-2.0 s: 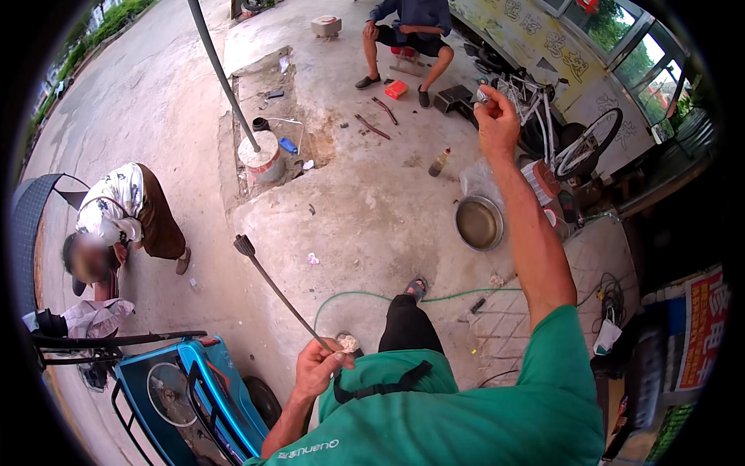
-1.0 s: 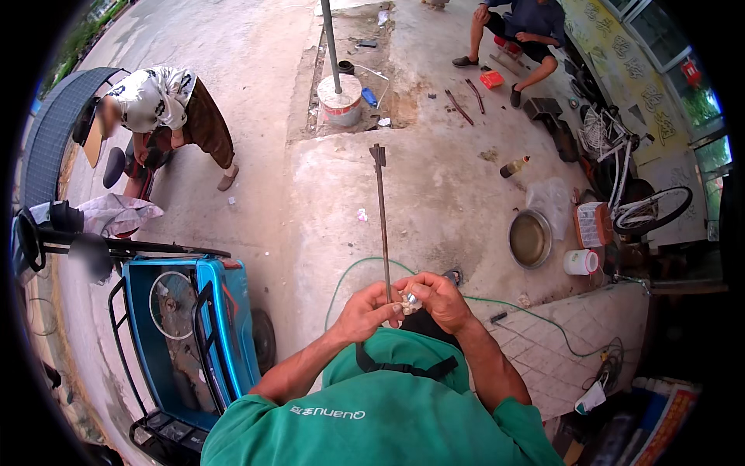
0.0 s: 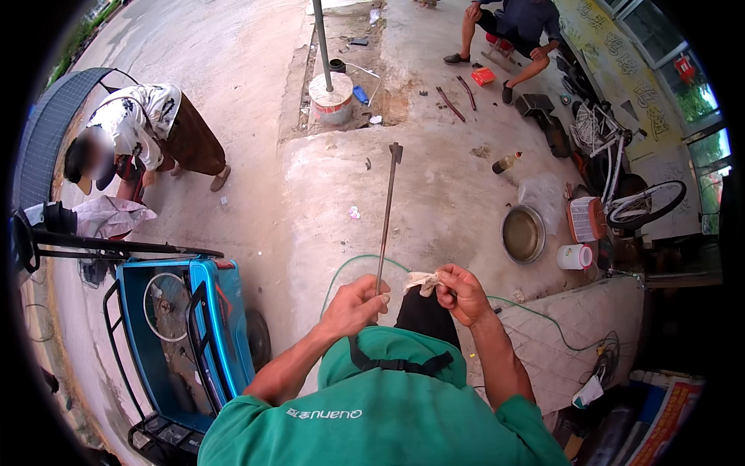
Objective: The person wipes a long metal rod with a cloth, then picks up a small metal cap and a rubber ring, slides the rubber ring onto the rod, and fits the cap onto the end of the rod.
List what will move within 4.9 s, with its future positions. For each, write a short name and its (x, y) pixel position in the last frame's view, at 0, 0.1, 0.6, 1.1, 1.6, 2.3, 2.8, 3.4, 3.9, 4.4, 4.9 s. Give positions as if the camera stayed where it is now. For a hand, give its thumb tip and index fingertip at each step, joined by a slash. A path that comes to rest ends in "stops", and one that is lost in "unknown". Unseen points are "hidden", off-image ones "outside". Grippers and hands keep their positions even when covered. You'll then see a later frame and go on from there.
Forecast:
long metal rod: (387, 221) (397, 227) (433, 257) (436, 264) (428, 278) (419, 269) (420, 269) (420, 267) (406, 262) stops
crumpled off-white cloth: (423, 281) (449, 245) (480, 202) (484, 214) (479, 227) (487, 238) (486, 245) (488, 246) (481, 243) (471, 244) (473, 248)
dark rusty end fitting: (396, 153) (423, 159) (479, 207) (482, 223) (484, 242) (491, 254) (488, 258) (490, 259) (481, 255) (471, 255) (473, 260)
left hand: (383, 298)/(384, 294) (381, 297)/(382, 293) (396, 310)/(395, 306) (390, 312)/(392, 303) (379, 313)/(385, 303) (354, 279)/(359, 281) (353, 277)/(359, 285) (354, 276)/(356, 275) (342, 272)/(345, 266) (327, 266)/(334, 271) (331, 268)/(334, 266)
right hand: (445, 272)/(439, 273) (470, 243)/(465, 245) (503, 214)/(495, 207) (498, 230)/(494, 219) (496, 244)/(489, 231) (501, 253)/(494, 247) (498, 259)/(492, 253) (500, 262)/(495, 256) (494, 258)/(489, 252) (483, 256)/(477, 250) (484, 261)/(479, 256)

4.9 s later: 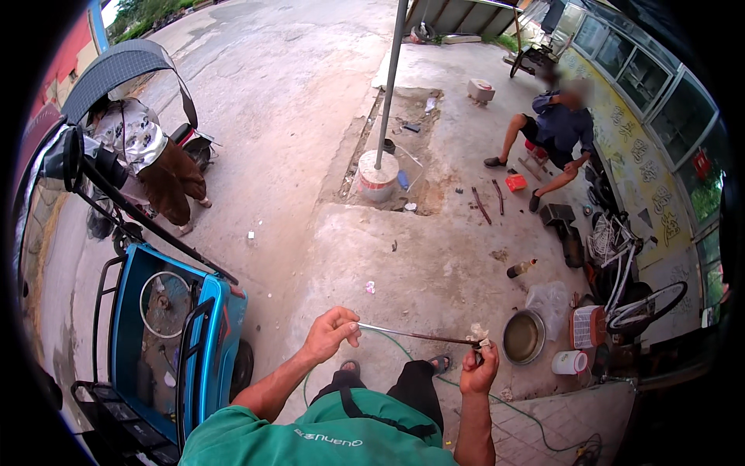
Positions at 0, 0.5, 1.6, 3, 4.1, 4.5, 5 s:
long metal rod: (414, 334) (416, 340) (412, 336) (339, 307) (389, 312) (403, 332) (406, 338)
crumpled off-white cloth: (478, 334) (479, 338) (475, 337) (455, 349) (486, 291) stops
small silver metal cap: hidden hidden hidden hidden (493, 346) (479, 350) (468, 353)
left hand: (354, 323)/(356, 322) (357, 325)/(358, 328) (353, 323)/(354, 326) (308, 309)/(308, 324) (330, 304)/(330, 320) (332, 303)/(327, 324) (336, 310)/(330, 331)
right hand: (486, 346)/(482, 342) (489, 353)/(485, 348) (487, 349)/(482, 344) (479, 358)/(472, 357) (500, 350)/(492, 342) (476, 357)/(482, 345) (467, 360)/(470, 346)

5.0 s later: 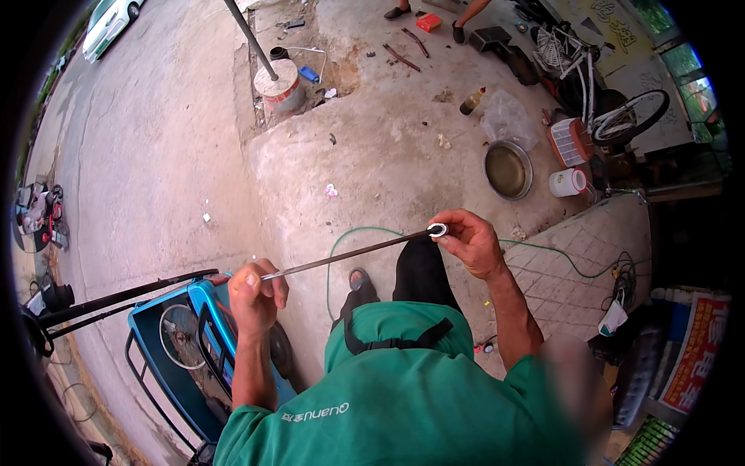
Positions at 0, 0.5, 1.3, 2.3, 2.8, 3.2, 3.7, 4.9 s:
long metal rod: (347, 254) (361, 259) (365, 259) (351, 250) (357, 243) (362, 246) (349, 239) (356, 236)
small silver metal cap: (438, 230) (454, 236) (463, 225) (460, 219) (455, 219) (460, 222) (458, 219) (449, 217)
left hand: (248, 273)/(264, 293) (270, 278)/(277, 281) (279, 290)/(279, 290) (275, 279)/(269, 260) (268, 270)/(272, 261) (267, 269)/(280, 266) (265, 257)/(276, 236) (263, 253)/(276, 244)
right hand: (440, 238)/(436, 221) (457, 245)/(448, 224) (466, 235)/(461, 212) (462, 231)/(457, 208) (457, 229)/(449, 206) (467, 226)/(451, 214) (466, 223)/(452, 207) (460, 220)/(442, 211)

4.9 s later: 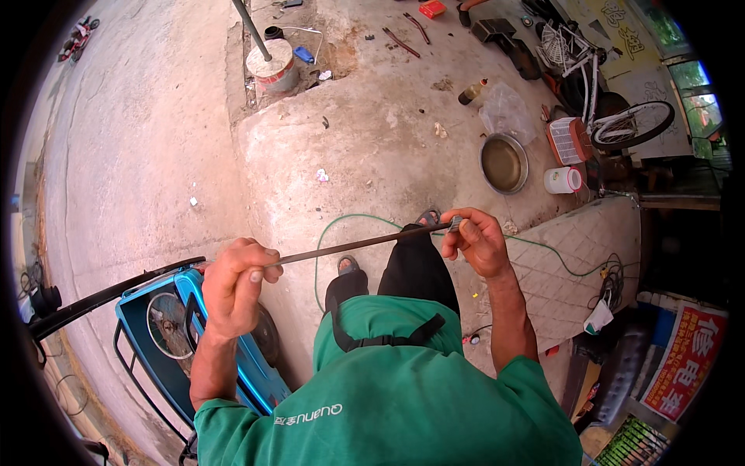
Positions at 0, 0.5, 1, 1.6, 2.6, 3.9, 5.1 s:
long metal rod: (359, 243) (375, 255) (374, 271) (369, 273) (361, 255) (351, 266) (351, 283)
small silver metal cap: (455, 223) (464, 229) (445, 249) (401, 262) (471, 227) (442, 250) (432, 267)
left hand: (258, 266)/(272, 255) (287, 272)/(299, 283) (318, 292)/(318, 286) (352, 286)/(350, 278) (242, 282)/(264, 274) (271, 274)/(282, 295) (280, 292)/(286, 301)
right hand: (466, 227)/(447, 215) (463, 238)/(459, 213) (442, 265)/(438, 235) (402, 277)/(397, 250) (479, 239)/(470, 212) (442, 249)/(441, 254) (439, 257)/(434, 266)

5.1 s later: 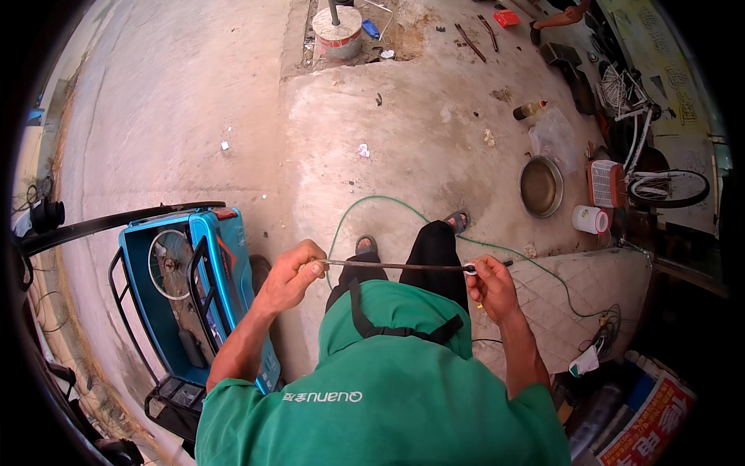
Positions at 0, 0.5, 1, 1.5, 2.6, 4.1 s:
long metal rod: (392, 266) (399, 262) (402, 258) (407, 257) (395, 176) (537, 6)
small silver metal cap: (470, 269) (478, 268) (482, 262) (488, 263) (519, 224) (548, 11)
left hand: (319, 258)/(320, 268) (318, 242)/(326, 259) (320, 242)/(324, 259) (322, 245)/(329, 251) (343, 239)/(345, 245) (535, 33)/(531, 40)
right hand: (480, 262)/(471, 269) (481, 271)/(478, 261) (484, 266)/(482, 255) (491, 266)/(487, 256) (516, 234)/(526, 220) (549, 16)/(552, 10)

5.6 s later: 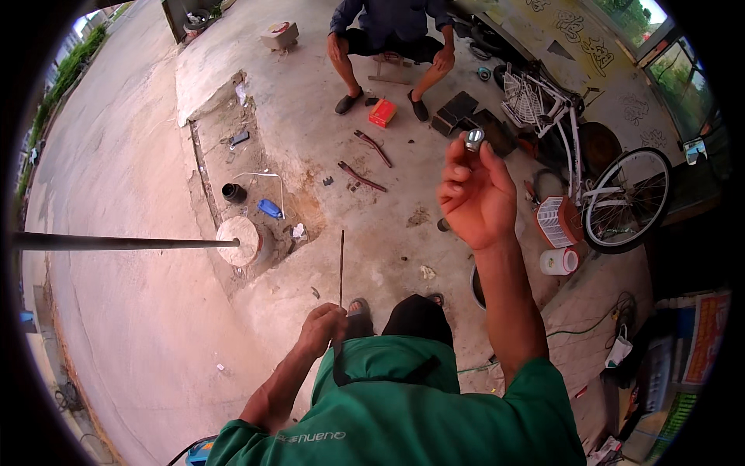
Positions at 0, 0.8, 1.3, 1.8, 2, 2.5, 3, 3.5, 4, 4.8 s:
long metal rod: (342, 274) (337, 269) (335, 269) (354, 293) (383, 291) (328, 314) (352, 328) (410, 324) (433, 314) (499, 378)
small silver metal cap: (474, 139) (427, 295) (424, 292) (430, 328) (442, 349) (449, 377) (482, 417) (475, 441) (459, 452) outside
left hand: (340, 310)/(344, 315) (333, 310)/(337, 310) (328, 315)/(333, 312) (348, 314)/(348, 323) (364, 307)/(363, 314) (314, 320)/(310, 323) (331, 330)/(326, 330) (395, 315)/(392, 313) (433, 303)/(428, 303) (502, 365)/(500, 369)
right hand: (480, 152)/(461, 142) (428, 303)/(429, 291) (425, 290)/(421, 290) (436, 329)/(430, 328) (440, 352)/(435, 349) (451, 379)/(451, 373) (485, 419)/(483, 414) (476, 442)/(475, 439) (460, 455)/(460, 451) outside

